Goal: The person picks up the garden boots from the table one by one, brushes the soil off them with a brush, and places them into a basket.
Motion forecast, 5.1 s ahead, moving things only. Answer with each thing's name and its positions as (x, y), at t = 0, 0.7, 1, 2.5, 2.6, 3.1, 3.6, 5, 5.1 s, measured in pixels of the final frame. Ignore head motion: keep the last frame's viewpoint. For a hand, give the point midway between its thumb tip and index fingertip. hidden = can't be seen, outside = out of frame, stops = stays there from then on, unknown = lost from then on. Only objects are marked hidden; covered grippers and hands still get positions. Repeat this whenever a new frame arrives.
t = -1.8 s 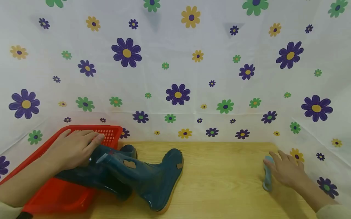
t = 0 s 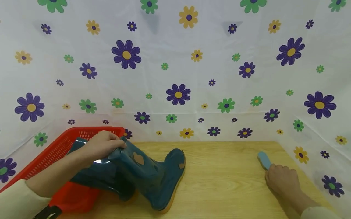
teal rubber boot with yellow sole: (150, 175) (162, 170) (173, 179) (172, 180) (172, 180) (172, 180) (172, 181) (173, 177) (174, 178)
light blue scrub brush: (268, 166) (266, 167) (266, 167) (265, 167) (265, 166) (264, 166) (259, 167) (250, 173) (250, 175)
small brown clump of soil: (182, 165) (182, 170) (195, 181) hidden hidden (211, 176) (211, 176) (210, 182) (211, 184)
brown clump of soil: (139, 158) (162, 166) (176, 170) (163, 156) stops
left hand: (123, 146) (160, 145) (168, 152) (154, 123) (154, 124) (160, 143) (171, 169) (179, 177) (180, 178)
right hand: (260, 170) (258, 171) (257, 171) (257, 170) (257, 170) (256, 168) (250, 166) (242, 170) (242, 171)

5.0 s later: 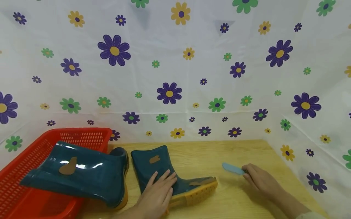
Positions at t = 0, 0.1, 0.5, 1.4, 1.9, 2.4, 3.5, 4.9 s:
light blue scrub brush: (241, 172) (241, 174) (242, 181) (232, 177) (233, 183) (236, 177) (232, 178) (230, 181)
left hand: (171, 178) (172, 179) (172, 181) (172, 181) (172, 182) (171, 182) (171, 183) (175, 185)
right hand: (233, 168) (233, 170) (232, 173) (223, 172) (223, 177) (226, 172) (224, 174) (221, 176)

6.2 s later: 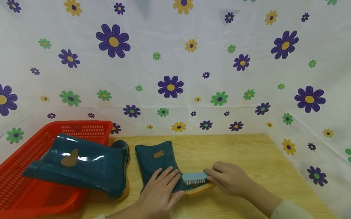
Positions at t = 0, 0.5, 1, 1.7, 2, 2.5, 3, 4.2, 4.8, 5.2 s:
teal rubber boot with yellow sole: (167, 174) (167, 174) (167, 175) (167, 174) (167, 174) (167, 175) (167, 175) (174, 196) stops
light blue scrub brush: (204, 178) (200, 176) (221, 174) (231, 154) (230, 156) (223, 159) (226, 157) (227, 159) (210, 166) (196, 171)
small brown clump of soil: hidden hidden (201, 183) (203, 173) (204, 170) (206, 163) (196, 137) stops
brown clump of soil: (159, 155) (159, 155) (159, 155) (159, 155) (159, 155) (158, 156) (158, 156) (171, 178) stops
left hand: (177, 177) (175, 179) (176, 177) (176, 179) (178, 186) (177, 187) (176, 186) (185, 207) (165, 172) (164, 175)
right hand: (198, 171) (193, 170) (213, 168) (223, 153) (222, 154) (215, 156) (219, 155) (220, 157) (203, 162) (189, 167)

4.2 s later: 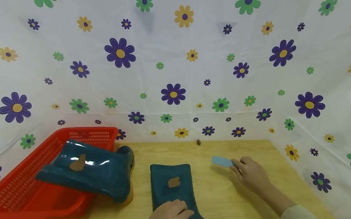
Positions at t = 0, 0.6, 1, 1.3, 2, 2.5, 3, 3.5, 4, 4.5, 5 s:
light blue scrub brush: (230, 164) (213, 170) (199, 175) (198, 177) (198, 175) (195, 171) (193, 173) (191, 178) (190, 181) (190, 175) (190, 181)
left hand: (188, 210) (168, 176) stops
right hand: (223, 162) (205, 166) (191, 171) (191, 173) (191, 170) (187, 168) (185, 170) (185, 173) stops

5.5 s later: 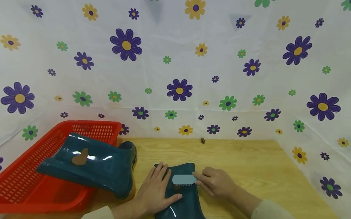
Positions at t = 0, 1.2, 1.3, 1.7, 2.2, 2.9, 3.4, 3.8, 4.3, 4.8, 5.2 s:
light blue scrub brush: (193, 179) (197, 171) (197, 170) (190, 184) (189, 184) (203, 167) (233, 154) (225, 157) (234, 158) (236, 164) (236, 163)
brown clump of soil: (178, 187) (178, 176) (178, 177) (174, 192) (175, 193) (217, 159) (237, 142) stops
right hand: (187, 173) (189, 168) (190, 167) (185, 177) (184, 178) (196, 164) (225, 152) (218, 155) (226, 154) (228, 161) (229, 160)

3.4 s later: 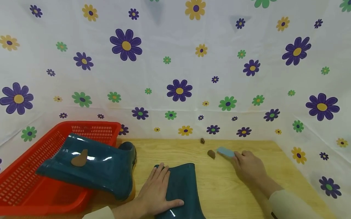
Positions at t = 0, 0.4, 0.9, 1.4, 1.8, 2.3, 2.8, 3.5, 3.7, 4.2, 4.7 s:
teal rubber boot with yellow sole: (180, 199) (180, 198) (179, 198) (179, 198) (179, 199) (181, 197) (186, 187) (181, 168) (166, 184) stops
light blue scrub brush: (233, 155) (225, 158) (234, 158) (236, 164) (236, 163) (236, 163) (237, 164) (237, 163) (237, 164) (236, 164) (217, 172)
right hand: (224, 152) (218, 156) (226, 154) (228, 161) (229, 160) (229, 161) (229, 161) (229, 161) (229, 162) (228, 161) (211, 167)

